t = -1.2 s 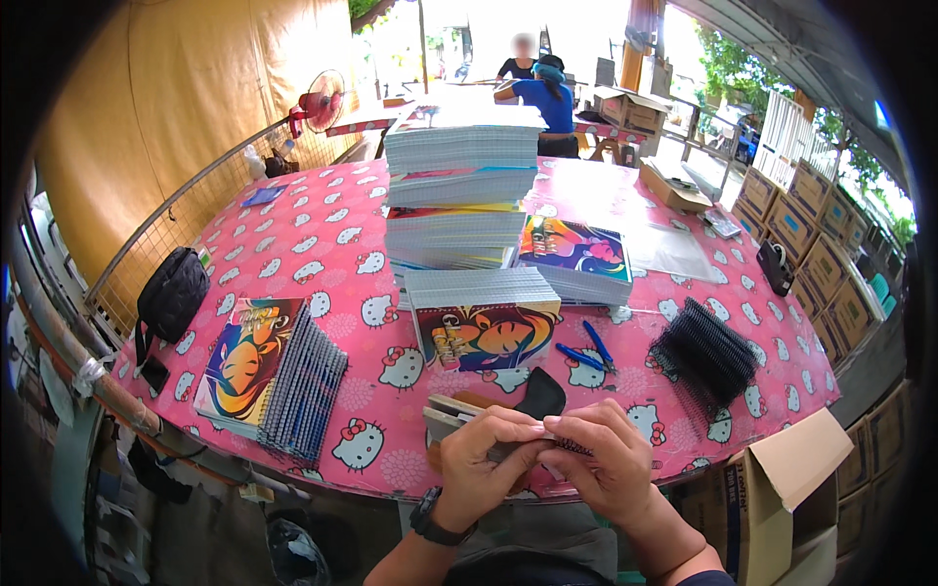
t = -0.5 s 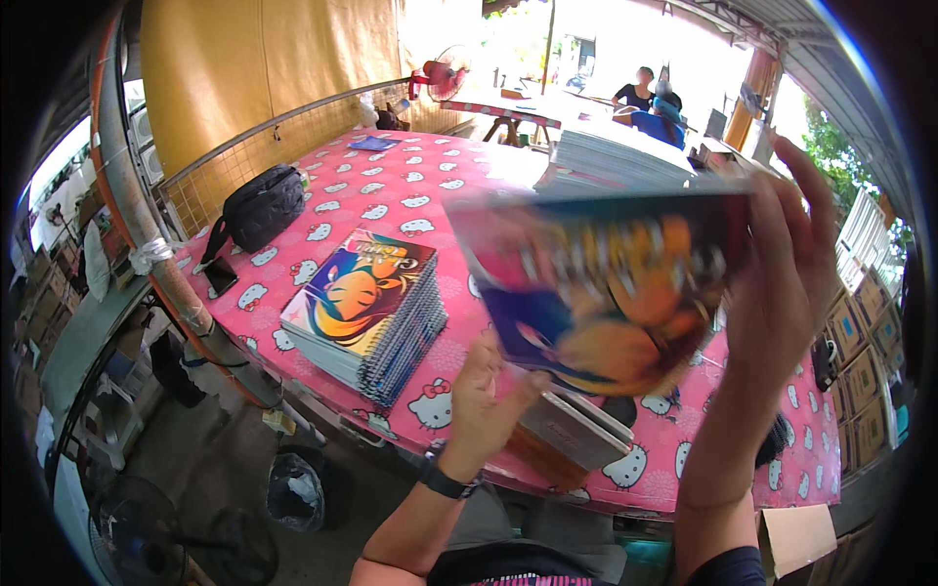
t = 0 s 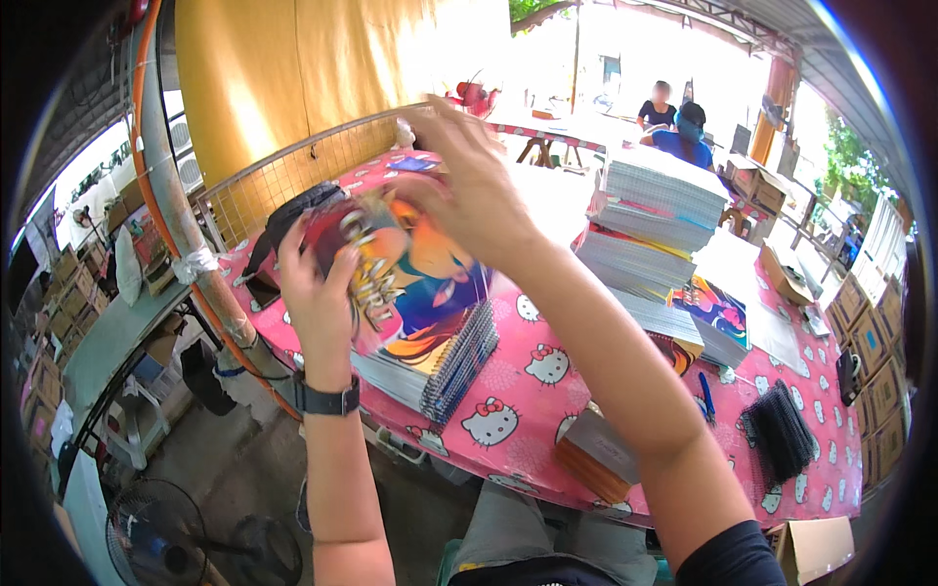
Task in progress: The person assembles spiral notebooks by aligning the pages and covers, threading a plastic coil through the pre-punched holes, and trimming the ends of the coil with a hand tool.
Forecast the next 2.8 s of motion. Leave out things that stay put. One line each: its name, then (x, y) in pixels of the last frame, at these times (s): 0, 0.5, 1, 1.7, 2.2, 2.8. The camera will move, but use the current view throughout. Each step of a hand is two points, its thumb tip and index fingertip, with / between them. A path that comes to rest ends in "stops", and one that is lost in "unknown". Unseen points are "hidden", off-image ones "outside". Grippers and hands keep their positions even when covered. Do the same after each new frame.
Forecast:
Glam Girl spiral notebook: (399, 271) (418, 300) (412, 311) (408, 312) (412, 304) (412, 304)
left hand: (354, 247)/(319, 212) (352, 305)/(353, 296) (330, 317)/(345, 304) (327, 323)/(340, 310) (311, 397)/(299, 376) (541, 397)/(505, 354)
right hand: (407, 172)/(411, 118) (483, 250)/(483, 250) (486, 258)/(474, 266) (490, 268)/(476, 281) (612, 439)/(607, 418) (674, 337)/(679, 325)

